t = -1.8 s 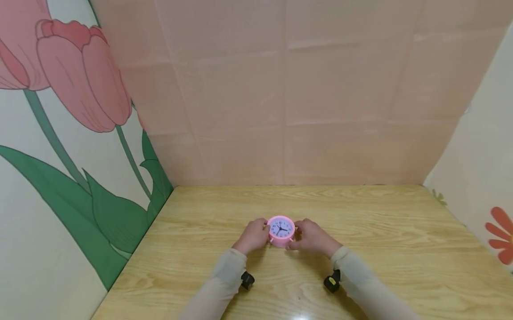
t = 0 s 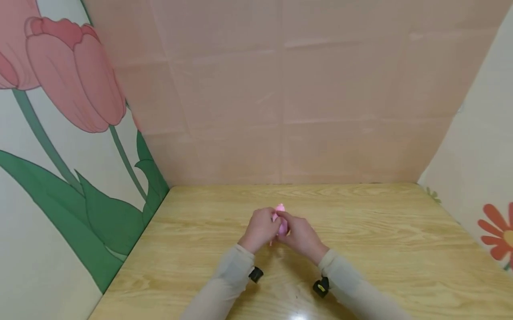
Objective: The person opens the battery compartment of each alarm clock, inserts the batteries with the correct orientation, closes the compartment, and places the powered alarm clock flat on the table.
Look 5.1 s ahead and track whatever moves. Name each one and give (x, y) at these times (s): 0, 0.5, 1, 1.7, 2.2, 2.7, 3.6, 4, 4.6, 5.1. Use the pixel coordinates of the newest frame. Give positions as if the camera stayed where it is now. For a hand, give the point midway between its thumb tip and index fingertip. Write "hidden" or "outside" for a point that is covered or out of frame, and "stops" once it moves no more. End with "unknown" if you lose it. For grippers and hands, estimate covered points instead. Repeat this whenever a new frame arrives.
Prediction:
pink alarm clock: (280, 222) (274, 222) (273, 221) (275, 228) stops
left hand: (288, 217) (285, 222) (283, 221) (277, 227) (279, 230) stops
right hand: (285, 225) (280, 225) (285, 227) (289, 235) (287, 239) (288, 237) (290, 239) (291, 237) (293, 232) (318, 220)

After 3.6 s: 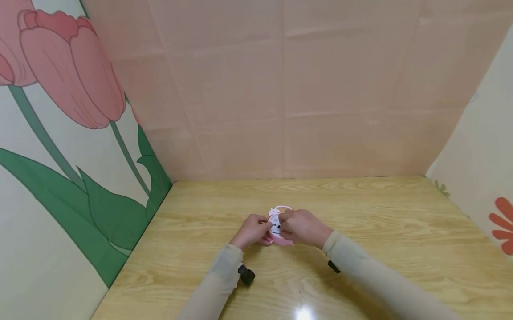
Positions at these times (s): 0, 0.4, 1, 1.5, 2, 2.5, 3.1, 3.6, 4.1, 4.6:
blue battery: (317, 230) (317, 230) (317, 230) (317, 230) (317, 230) (317, 230) (313, 234) (304, 221) (283, 223) (280, 227)
white battery cover: hidden hidden hidden (307, 210) hidden hidden hidden hidden (325, 222) (325, 222)
right hand: (294, 235) (295, 233) (297, 227) (323, 215) (333, 222) (325, 223) (321, 227) (309, 216) (290, 220) (286, 228)

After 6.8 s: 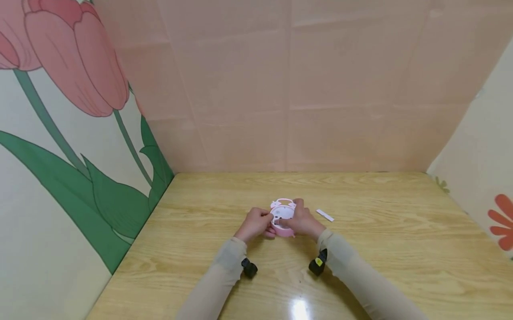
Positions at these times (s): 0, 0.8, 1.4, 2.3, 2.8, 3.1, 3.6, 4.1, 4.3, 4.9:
white battery cover: (325, 215) (325, 215) (325, 215) (321, 212) (305, 209) (294, 207) (281, 218) stops
right hand: (295, 213) (298, 212) (303, 208) (336, 216) (327, 210) (307, 216) (295, 222) stops

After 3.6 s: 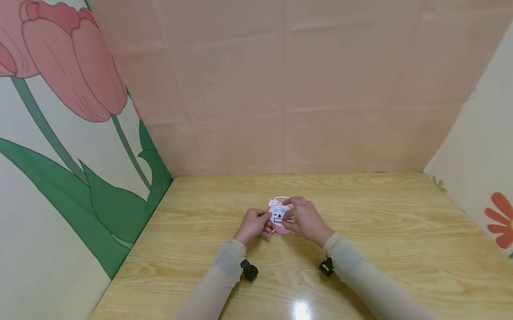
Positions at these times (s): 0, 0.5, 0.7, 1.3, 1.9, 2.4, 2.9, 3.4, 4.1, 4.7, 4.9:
right hand: (294, 224) (292, 222) (291, 222) (292, 221) (292, 221) (293, 221) (292, 220) (296, 210) stops

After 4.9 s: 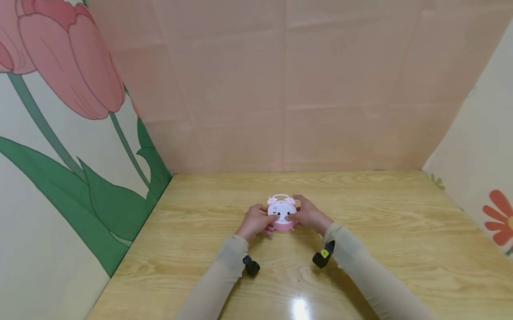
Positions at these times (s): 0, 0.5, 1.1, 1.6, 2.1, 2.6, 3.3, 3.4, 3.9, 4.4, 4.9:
left hand: (284, 216) (281, 212) (280, 214) (281, 216) (287, 206) (284, 206) (283, 206) (282, 205) (278, 203) (279, 204) (281, 210)
right hand: (299, 209) (300, 217) (300, 206) (296, 207) (288, 209) (286, 209) (293, 217) stops

